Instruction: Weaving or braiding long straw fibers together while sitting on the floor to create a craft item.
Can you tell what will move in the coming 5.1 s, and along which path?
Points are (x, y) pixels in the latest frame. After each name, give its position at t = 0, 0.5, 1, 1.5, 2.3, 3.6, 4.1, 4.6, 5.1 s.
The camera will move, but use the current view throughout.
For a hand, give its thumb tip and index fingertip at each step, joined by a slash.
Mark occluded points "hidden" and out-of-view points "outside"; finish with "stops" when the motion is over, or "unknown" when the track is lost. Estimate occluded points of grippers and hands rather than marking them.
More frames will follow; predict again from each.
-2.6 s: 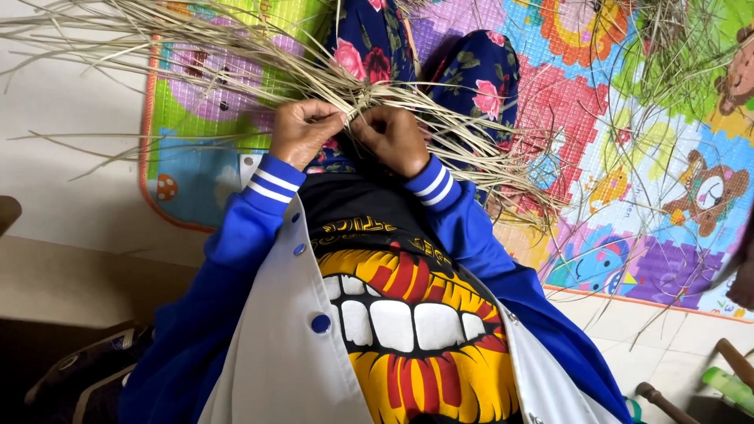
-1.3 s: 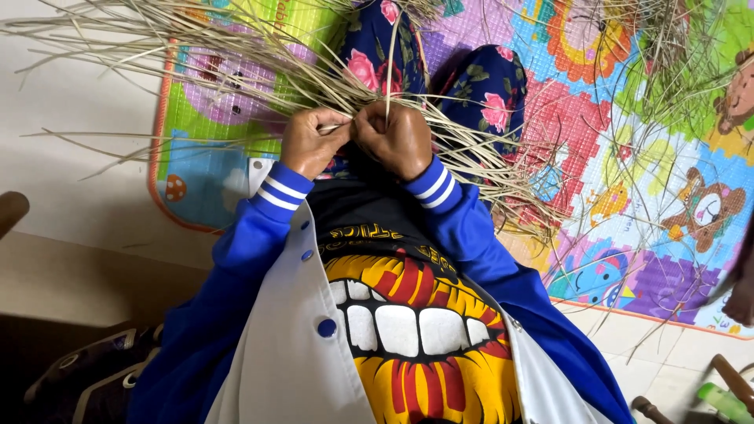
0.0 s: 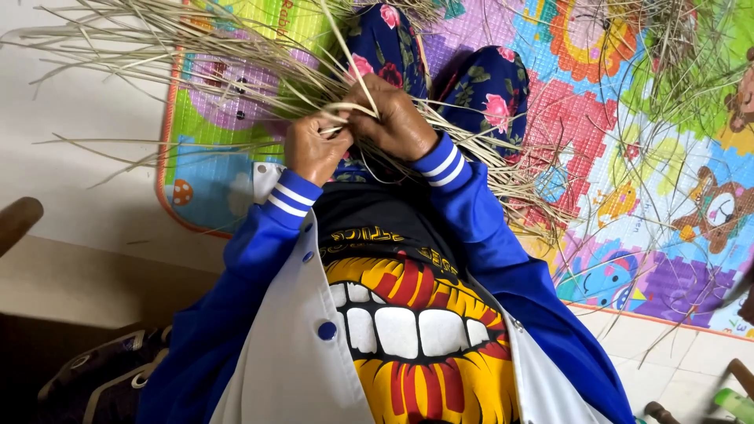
partly woven bundle of straw fibers: (353, 108) (351, 110) (369, 119) (371, 122) (369, 118) (367, 96) (358, 104) (358, 104) (353, 101)
left hand: (350, 132)/(345, 124) (355, 132)/(346, 135) (355, 129)/(349, 125) (359, 126)/(351, 124) (354, 131)/(347, 127) (358, 125)/(355, 124) (350, 118)/(345, 119) (353, 118)/(348, 108) (356, 120)/(351, 108)
right hand: (351, 123)/(344, 115) (336, 113)/(340, 102) (368, 161)/(377, 159) (379, 142)/(384, 137) (369, 146)/(370, 146) (358, 116)/(366, 127) (370, 101)/(377, 94) (363, 114)/(359, 106) (355, 107)/(355, 79)

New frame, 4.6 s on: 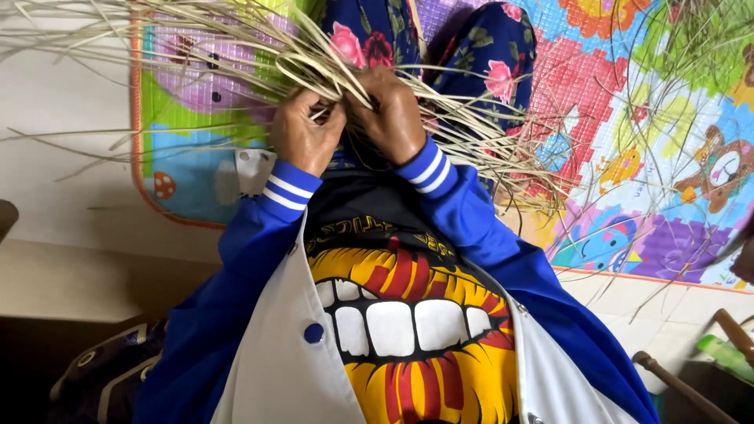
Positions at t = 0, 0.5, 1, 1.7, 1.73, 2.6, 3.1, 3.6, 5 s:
partly woven bundle of straw fibers: (344, 90) (337, 88) (357, 87) (367, 87) (365, 86) (360, 92) (352, 94) stops
left hand: (340, 106)/(333, 94) (344, 107)/(336, 93) (330, 99)/(325, 91) (343, 99)/(339, 100) (340, 99)/(337, 98) (339, 102)/(340, 109) (338, 105)/(322, 120) (334, 107)/(332, 116) (340, 107)/(336, 121)
right hand: (351, 100)/(345, 92) (339, 96)/(336, 65) (374, 116)/(377, 107) (389, 97)/(390, 90) (382, 100)/(383, 95) (363, 115)/(365, 107) (359, 123)/(358, 103) (357, 120)/(356, 113) (351, 124)/(358, 124)

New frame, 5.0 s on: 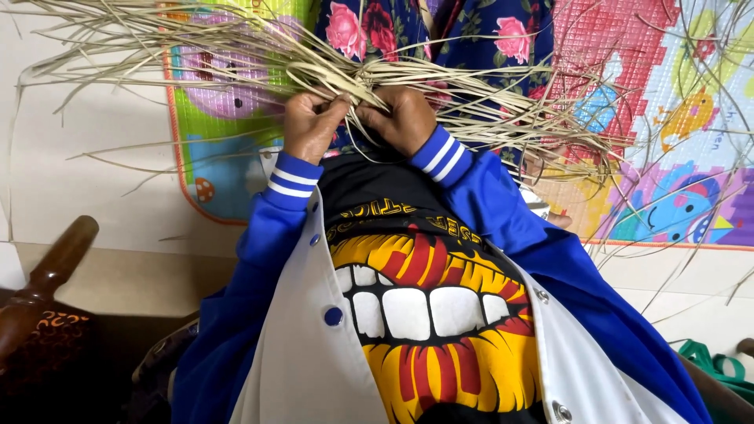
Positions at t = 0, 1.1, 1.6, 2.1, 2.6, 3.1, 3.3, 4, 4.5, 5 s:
partly woven bundle of straw fibers: (359, 87) (349, 91) (352, 91) (349, 92) (362, 86) (348, 81) (341, 90) (350, 93) (353, 94) (366, 85)
left hand: (347, 101)/(345, 115) (349, 106)/(334, 118) (345, 101)/(334, 126) (345, 106)/(334, 127) (351, 100)/(343, 108) (338, 105)/(336, 129) (343, 101)/(341, 118) (341, 97)/(336, 114) (346, 98)/(341, 116) (350, 93)/(341, 106)
right hand: (361, 116)/(368, 115) (344, 79)/(349, 68) (361, 118)/(364, 103) (348, 129)/(357, 118) (360, 116)/(372, 116) (350, 97)/(359, 85) (339, 85)/(344, 83) (359, 106)/(357, 88) (403, 120)/(399, 126) outside

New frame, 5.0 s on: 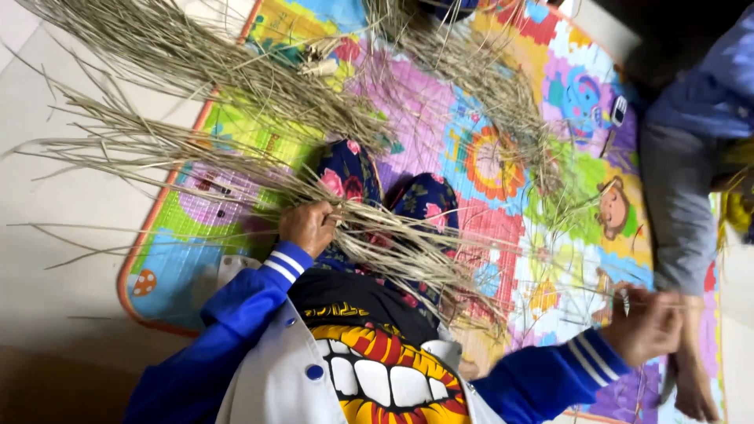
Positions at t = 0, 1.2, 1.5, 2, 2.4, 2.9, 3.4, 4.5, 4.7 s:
partly woven bundle of straw fibers: (348, 216) (345, 215) (340, 243) (331, 227) stops
left hand: (335, 218)/(326, 225) (331, 203)/(322, 208) (219, 158)/(218, 167) (316, 235)/(312, 232) (306, 234)/(305, 237) (314, 239)/(310, 243) (313, 241)/(314, 243) (327, 235)/(315, 233) (326, 235)/(318, 233)
right hand: (657, 292)/(664, 299) (354, 228)/(354, 231) (342, 255)/(349, 250) (329, 243)/(341, 246) (346, 225)/(348, 215) (338, 235)/(326, 225) stops

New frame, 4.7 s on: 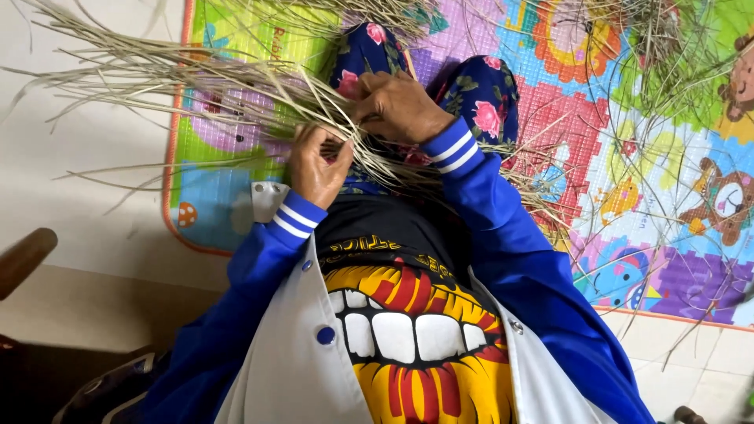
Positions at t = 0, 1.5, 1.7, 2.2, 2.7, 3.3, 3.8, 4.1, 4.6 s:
partly woven bundle of straw fibers: (356, 134) (350, 121) (349, 122) (355, 128) (342, 133) (342, 136) stops
left hand: (350, 141)/(339, 142) (348, 132)/(339, 134) (350, 127)/(340, 121) (341, 144)/(334, 131) (328, 169)/(314, 164) (330, 141)/(322, 143) (335, 149)/(328, 155) stops
right hand: (366, 130)/(359, 125) (352, 131)/(347, 124) (348, 130)/(354, 125) (294, 166)/(284, 161) (347, 127)/(347, 122) (348, 137)/(347, 132) (341, 136)/(342, 129) (337, 125)/(341, 121) (323, 133)/(322, 131)

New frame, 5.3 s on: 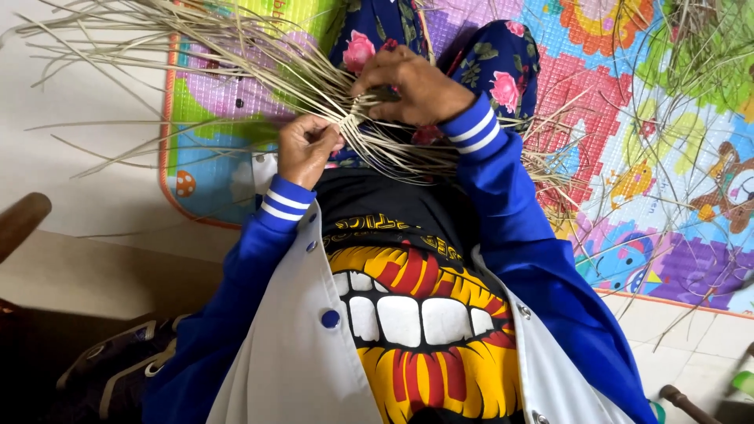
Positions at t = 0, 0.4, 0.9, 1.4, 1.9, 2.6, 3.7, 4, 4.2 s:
partly woven bundle of straw fibers: (351, 115) (350, 118) (345, 116) (344, 112) (344, 111) (356, 105) (356, 101) (352, 111) (352, 105)
left hand: (338, 131)/(335, 131) (340, 132)/(337, 135) (337, 128)/(334, 131) (336, 132)/(336, 127) (338, 131)/(336, 130) (342, 125)/(344, 123) (350, 124)/(352, 125) (350, 128)/(346, 124) (346, 128)/(346, 123)
right hand: (371, 118)/(354, 96) (353, 115)/(353, 111) (334, 103)/(333, 97) (322, 114)/(321, 111) (332, 122)/(337, 115) (350, 150)/(355, 148) (346, 122)/(356, 116) (336, 124)/(339, 120) (352, 116)/(349, 103)

